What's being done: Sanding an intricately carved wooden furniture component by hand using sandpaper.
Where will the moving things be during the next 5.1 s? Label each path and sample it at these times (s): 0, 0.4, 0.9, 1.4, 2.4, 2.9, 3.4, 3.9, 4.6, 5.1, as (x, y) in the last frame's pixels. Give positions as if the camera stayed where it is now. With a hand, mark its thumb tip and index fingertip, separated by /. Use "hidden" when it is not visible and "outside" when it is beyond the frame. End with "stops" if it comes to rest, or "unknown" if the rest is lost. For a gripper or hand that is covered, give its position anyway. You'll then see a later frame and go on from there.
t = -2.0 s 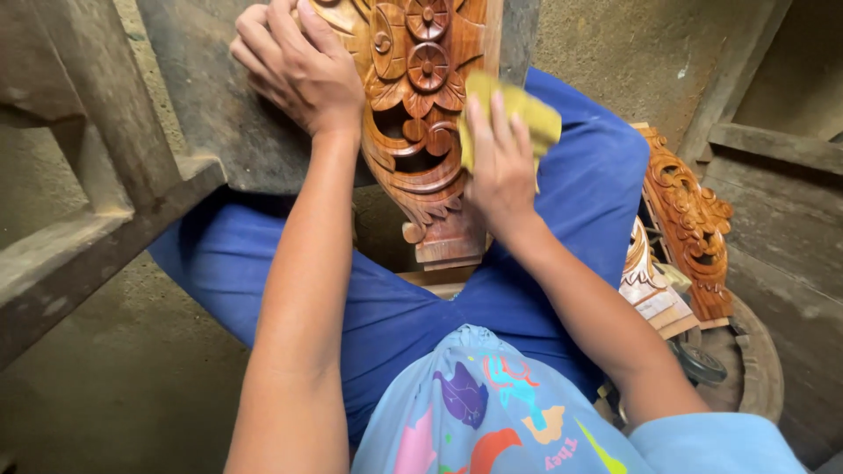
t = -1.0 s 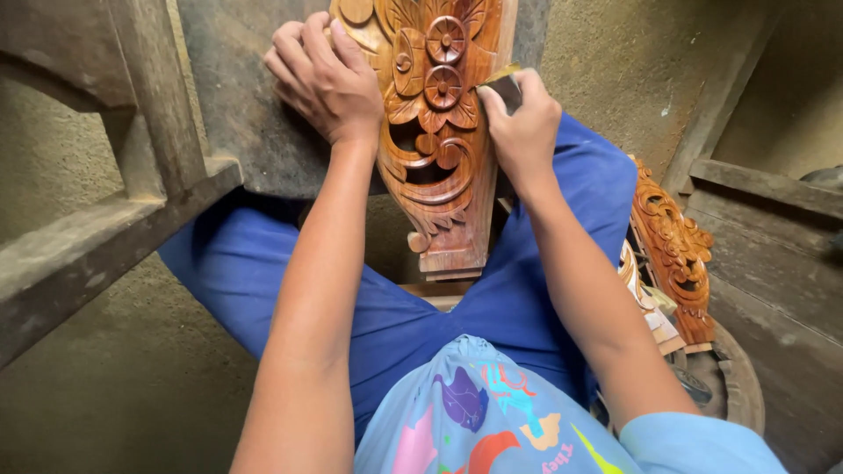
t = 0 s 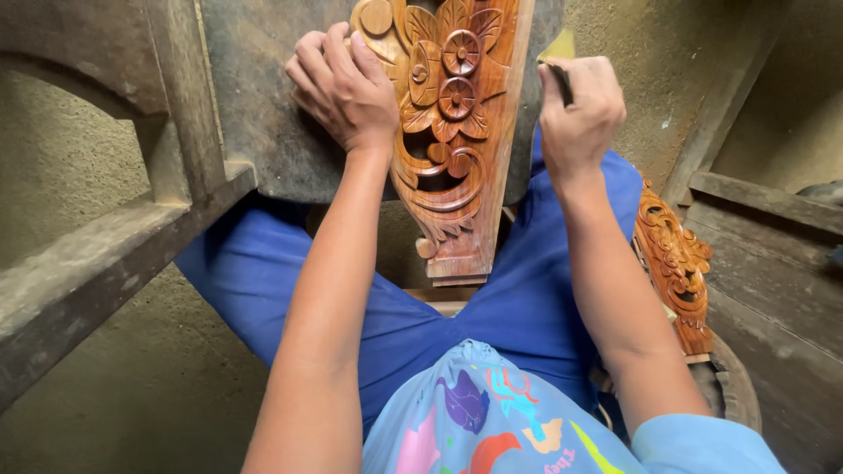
yellow and black sandpaper sheet: (558, 68) (558, 71) (538, 175) (534, 151) (472, 147) (516, 114) (495, 163) (520, 165) (496, 169) (498, 157)
left hand: (358, 37)/(348, 30) (360, 40)/(346, 27) (362, 45)/(346, 33) (358, 47)/(344, 41) (363, 42)/(344, 19) (360, 43)/(343, 27) (359, 48)/(345, 38) (361, 47)/(346, 41) (358, 49)/(345, 42) (361, 54)/(344, 48)
right hand: (543, 65)/(546, 64) (520, 87)/(513, 82) (499, 217)/(488, 181) (496, 200)/(487, 162) (448, 203)/(431, 170) (478, 164)/(477, 132) (466, 222)/(456, 194) (484, 204)/(471, 176) (485, 173)/(491, 180) (476, 168)/(484, 173)

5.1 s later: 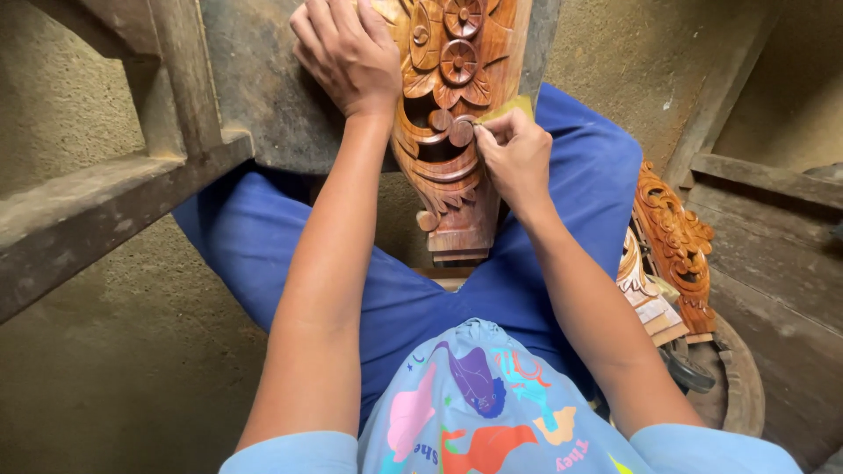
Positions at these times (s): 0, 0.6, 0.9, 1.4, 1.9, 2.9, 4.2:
carved wooden furniture panel: (449, 63) (449, 67) (454, 69) (456, 66) (444, 52) (434, 78) (429, 51)
yellow and black sandpaper sheet: (503, 118) (499, 137) (488, 185) (520, 200) (505, 150) (542, 74) (490, 91)
left hand: (366, 5)/outside (365, 11)/(351, 8) (372, 11)/(355, 9) (446, 124)/(436, 69) (424, 199)/(410, 197) (393, 213)/(386, 207) (326, 13)/outside
right hand: (481, 130)/(488, 136) (477, 145)/(488, 152) (471, 196)/(478, 198) (475, 228)/(474, 218) (467, 193)/(456, 190) (545, 99)/(536, 88) (456, 124)/(439, 101)

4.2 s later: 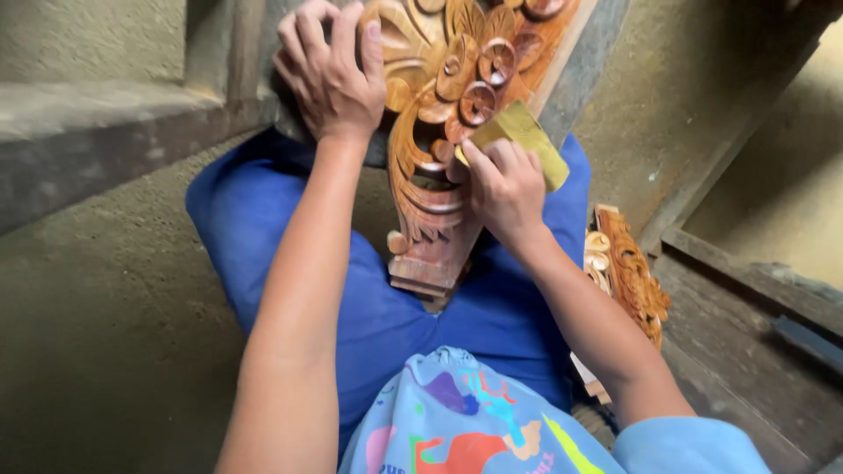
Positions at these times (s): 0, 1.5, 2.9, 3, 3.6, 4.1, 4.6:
carved wooden furniture panel: (470, 90) (470, 92) (469, 90) (471, 90) (468, 96) (470, 70) (479, 86)
yellow and black sandpaper sheet: (516, 141) (516, 128) (558, 152) (556, 125) (522, 202) (568, 226) (576, 253)
left hand: (376, 26)/(357, 7) (367, 29)/(348, 12) (363, 25)/(344, 12) (368, 25)/(346, 9) (466, 239)/(466, 179) (458, 280)/(464, 224) (450, 299)/(444, 242)
right hand: (475, 164)/(465, 139) (472, 170)/(476, 164) (509, 180)/(497, 164) (545, 164)/(540, 139) (537, 216)/(555, 190) (648, 220)/(603, 217) (563, 261)/(582, 245)

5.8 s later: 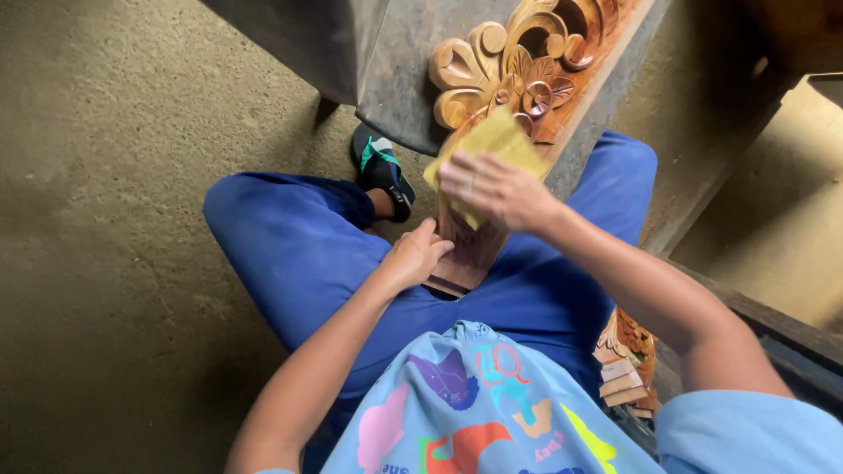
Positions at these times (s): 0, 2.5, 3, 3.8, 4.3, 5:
carved wooden furniture panel: (523, 96) (488, 122) (488, 122) (462, 95) (463, 98) (458, 109)
yellow and black sandpaper sheet: (487, 161) (503, 171) (427, 178) (372, 56) (392, 62) (371, 94)
right hand: (470, 186)/(442, 167) (480, 188)/(466, 178) (504, 153)/(515, 124) (504, 35)/(552, 16) (507, 33)/(553, 14) (506, 43)/(553, 26)

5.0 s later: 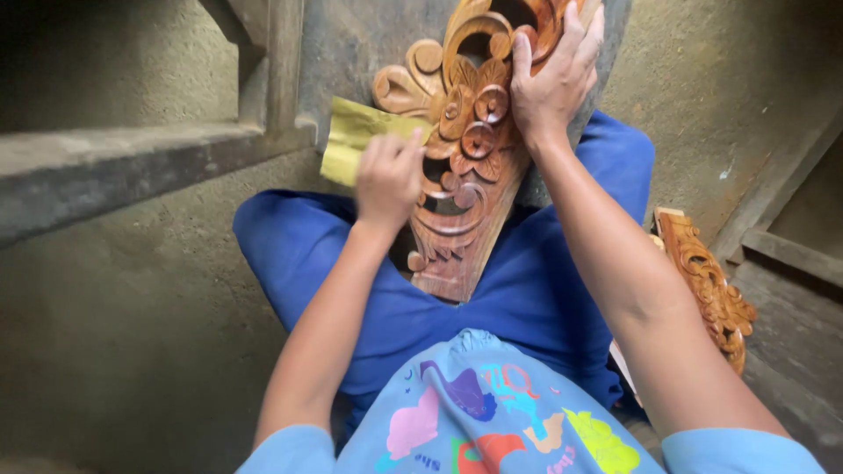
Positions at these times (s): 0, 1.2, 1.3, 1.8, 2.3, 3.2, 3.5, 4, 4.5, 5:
carved wooden furniture panel: (474, 122) (478, 118) (478, 118) (481, 124) (474, 117) (509, 129) (518, 135) (518, 140) (520, 130) (527, 139)
yellow and black sandpaper sheet: (370, 142) (452, 236) (465, 247) (575, 228) (627, 186) (645, 148) (627, 170) (648, 203) (630, 220) (590, 171)
left hand: (408, 153)/(413, 132) (446, 223)/(450, 217) (454, 192)/(451, 179) (434, 174)/(423, 135) (408, 205)/(403, 228) (407, 126)/(375, 101) (471, 201)/(428, 155) (425, 234)/(392, 187) (435, 232)/(409, 188) (429, 194)/(417, 178)
right hand: (520, 40)/(574, 8) (482, 224)/(476, 159) (468, 241)/(475, 228) (580, 201)/(589, 199) (655, 169)/(649, 175) (647, 133)/(637, 140) (628, 158)/(621, 164) (649, 198)/(644, 211) (629, 212)/(633, 225) (581, 185)/(579, 170)

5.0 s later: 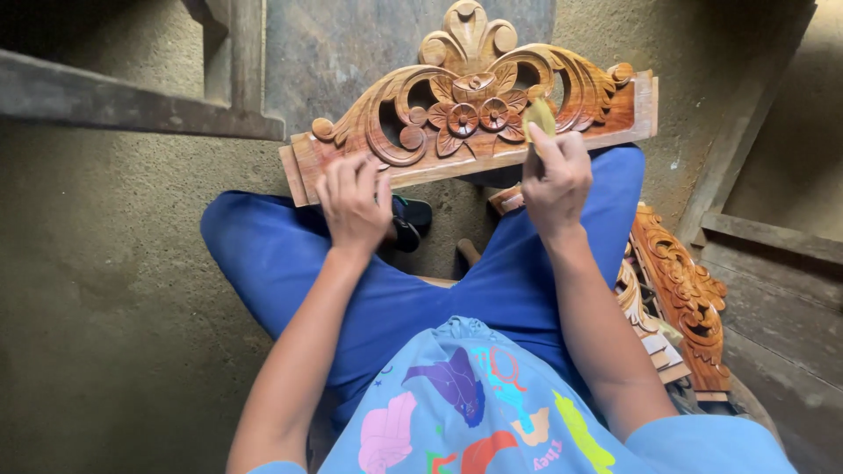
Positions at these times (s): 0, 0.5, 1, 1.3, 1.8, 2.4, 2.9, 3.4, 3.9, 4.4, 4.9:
carved wooden furniture panel: (477, 105) (479, 80) (476, 73) (478, 75) (484, 72) (485, 78) (490, 78) (485, 81) (473, 95) (474, 87) (477, 96)
yellow and black sandpaper sheet: (537, 128) (489, 129) (484, 113) (477, 111) (467, 94) (468, 97) (473, 100) (478, 113) (485, 140) (516, 111) (547, 131)
left hand: (390, 169)/(378, 155) (375, 60)/(345, 47) (375, 64)/(345, 45) (374, 64)/(344, 49) stops
right hand: (531, 142)/(527, 127) (467, 162)/(455, 128) (467, 152)/(454, 110) (452, 138)/(444, 102) (445, 121)/(443, 86) (443, 124)/(433, 91) (447, 124)/(451, 84) (453, 135)/(444, 103) (471, 176)/(453, 132) (498, 140)/(478, 118) (513, 148)/(511, 114)

